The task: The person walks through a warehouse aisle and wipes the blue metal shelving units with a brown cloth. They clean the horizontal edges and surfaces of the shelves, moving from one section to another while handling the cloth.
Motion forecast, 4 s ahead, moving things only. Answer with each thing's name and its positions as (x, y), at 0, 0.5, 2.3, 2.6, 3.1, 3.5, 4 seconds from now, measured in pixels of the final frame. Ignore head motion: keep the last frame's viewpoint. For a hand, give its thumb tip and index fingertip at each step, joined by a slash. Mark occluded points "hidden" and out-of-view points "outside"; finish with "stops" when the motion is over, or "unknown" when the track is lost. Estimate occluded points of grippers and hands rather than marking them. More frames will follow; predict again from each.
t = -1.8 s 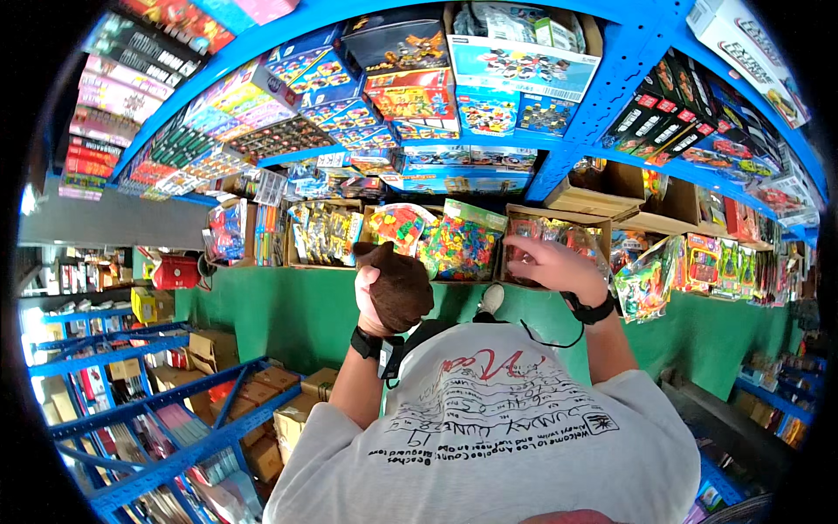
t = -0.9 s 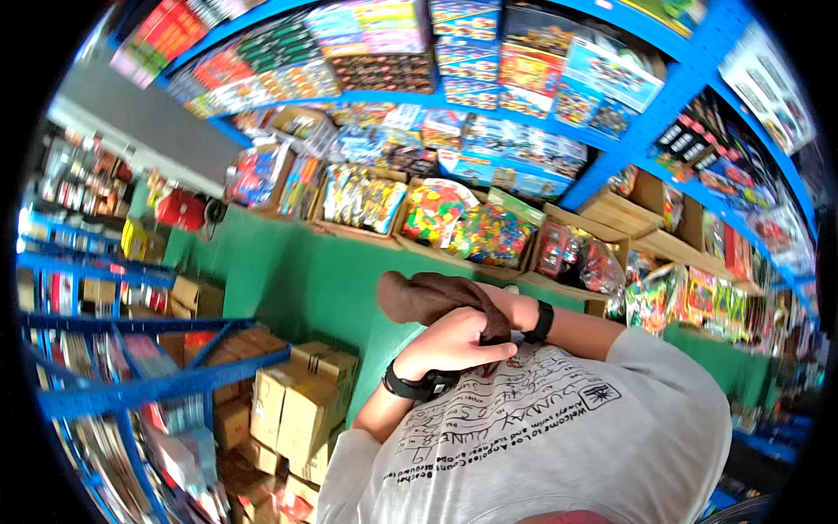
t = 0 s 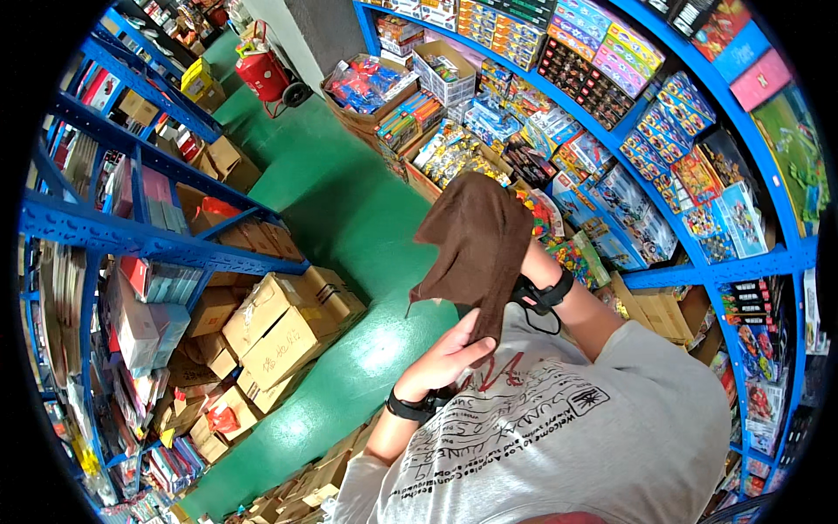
brown cloth: (477, 244) (424, 115) (230, 161) (273, 172) (314, 322) (281, 429) (214, 449)
left hand: (497, 341)/(502, 304) (446, 172)/(451, 167) (248, 131)/(256, 129) (284, 147)/(296, 149) (325, 307)/(330, 301) (322, 391)/(324, 386) (253, 466)/(253, 462)
right hand: (470, 241)/(460, 219) (412, 128)/(404, 116) (245, 171)/(233, 183) (291, 162)/(288, 178) (337, 302)/(338, 349) (308, 411)/(298, 450) (231, 469)/(214, 454)

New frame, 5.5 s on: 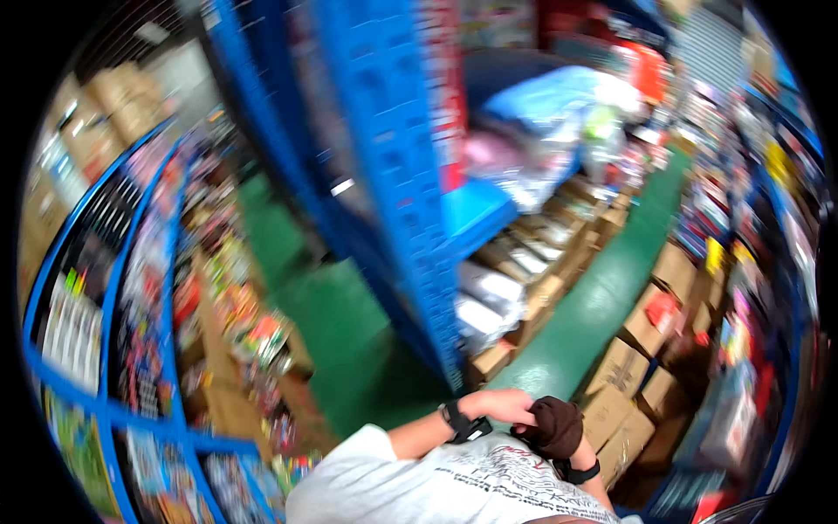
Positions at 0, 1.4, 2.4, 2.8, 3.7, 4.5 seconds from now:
brown cloth: (554, 427) (296, 412) (276, 253) (308, 213) (379, 139) (433, 130)
left hand: (536, 420)/(522, 425) (289, 413)/(290, 424) (206, 187)/(205, 185) (261, 159)/(258, 159) (328, 115)/(334, 117) (398, 96)/(404, 100)
right hand: (523, 427)/(531, 413) (283, 428)/(287, 415) (264, 265)/(266, 260) (276, 202)/(281, 198) (381, 131)/(390, 130) (435, 136)/(443, 134)

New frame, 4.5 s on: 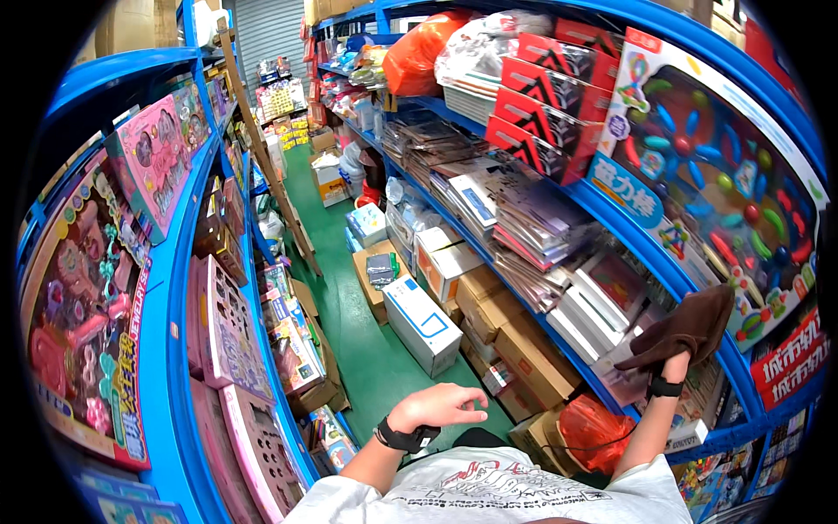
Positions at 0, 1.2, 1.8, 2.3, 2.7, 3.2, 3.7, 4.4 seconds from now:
brown cloth: (686, 329) (531, 239) (530, 235) (514, 230) (542, 267) (569, 303) (557, 321) (621, 285)
left hand: (485, 415)/(483, 404) (426, 230)/(429, 231) (355, 189)/(360, 192) (398, 190)/(404, 193) (482, 206)/(490, 205) (545, 190)/(549, 190) (559, 220)/(568, 210) (609, 269)/(604, 267)
right hand: (663, 337)/(669, 324) (532, 234)/(537, 225) (531, 228)/(534, 229) (515, 231)/(516, 234) (531, 265)/(533, 265) (559, 297)/(565, 288) (543, 314)/(554, 310) (612, 279)/(617, 280)

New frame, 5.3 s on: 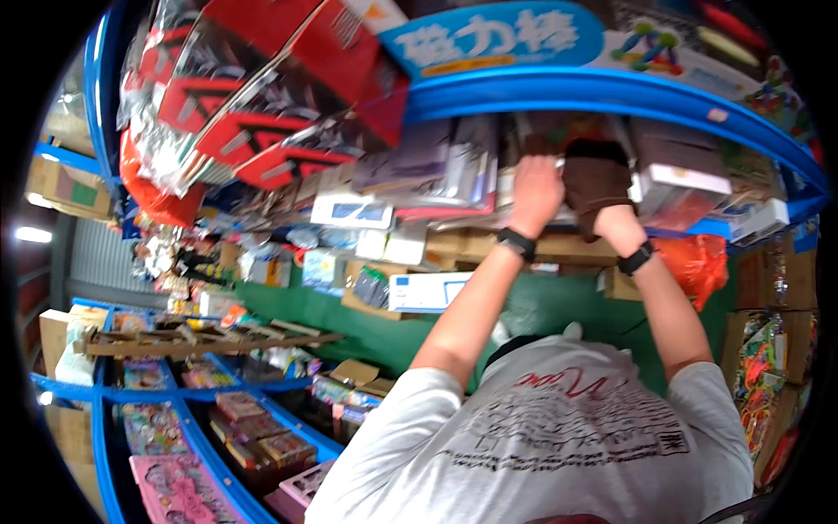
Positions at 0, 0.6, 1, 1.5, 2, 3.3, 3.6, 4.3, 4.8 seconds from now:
brown cloth: (596, 182) (618, 288) (639, 315) (713, 177) (683, 156) (747, 238) (792, 284) (737, 163) (748, 206)
left hand: (554, 165)/(547, 160) (560, 162)/(547, 141) (656, 176)/(653, 147) (647, 198)/(657, 168) (657, 199)/(660, 166) (664, 182)/(664, 149) (707, 181)/(700, 145) (738, 161)/(742, 124) (734, 156)/(731, 121)
right hand: (572, 186)/(573, 182) (608, 294)/(607, 274) (625, 299)/(634, 274) (694, 174)/(692, 163) (668, 195)/(654, 175) (752, 261)/(754, 229) (789, 259)/(795, 243) (750, 159)/(744, 154) (746, 203)/(743, 182)

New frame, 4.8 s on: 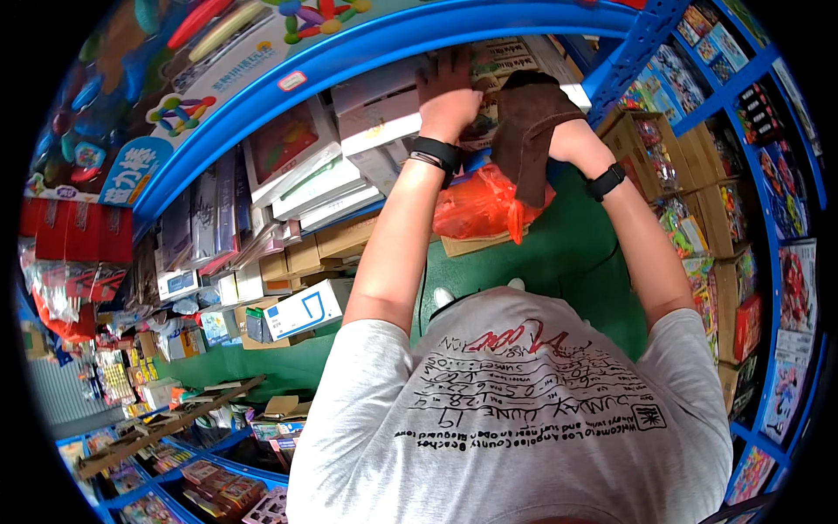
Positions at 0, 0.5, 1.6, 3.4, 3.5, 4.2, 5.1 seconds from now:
brown cloth: (529, 127) (489, 128) (566, 246) (557, 201) (558, 205) (598, 242) (736, 280)
left hand: (487, 80)/(466, 43) (476, 62)/(475, 41) (530, 224)/(537, 222) (486, 256)/(489, 245) (487, 255)/(491, 244) (579, 270)/(580, 265) (754, 201)/(751, 214)
right hand: (522, 125)/(512, 102) (461, 128)/(455, 108) (542, 289)/(533, 244) (547, 192)/(550, 177) (555, 193)/(555, 180) (577, 240)/(591, 235) (726, 281)/(730, 261)

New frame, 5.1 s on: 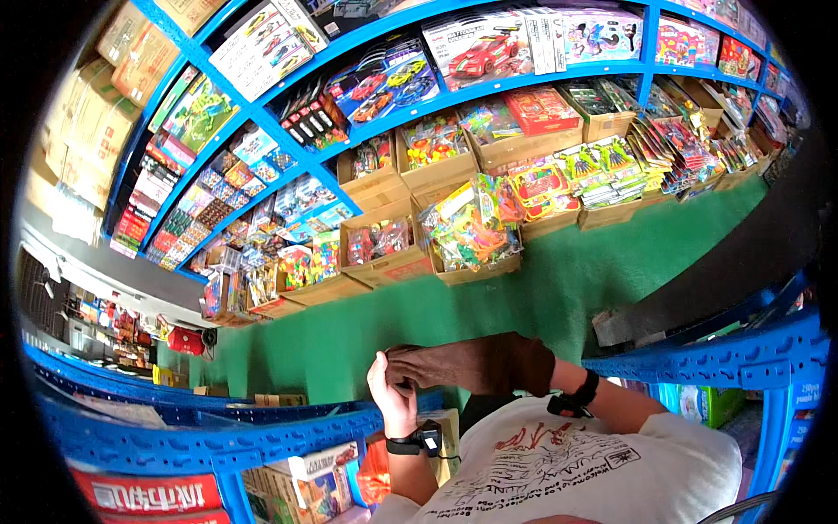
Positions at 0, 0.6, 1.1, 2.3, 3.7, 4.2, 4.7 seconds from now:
brown cloth: (478, 364) (458, 214) (438, 122) (611, 159) (721, 171) (747, 142) (792, 158)
left hand: (373, 352)/(391, 350) (395, 193)/(412, 201) (355, 209)/(360, 213) (531, 138)/(532, 145) (688, 172)/(686, 180) (735, 131)/(736, 138) (765, 152)/(765, 158)
right hand: (481, 372)/(459, 356) (431, 218)/(429, 192) (442, 103)/(437, 98) (634, 148)/(625, 146) (733, 169)/(723, 170) (755, 141)/(750, 140) (791, 151)/(793, 150)

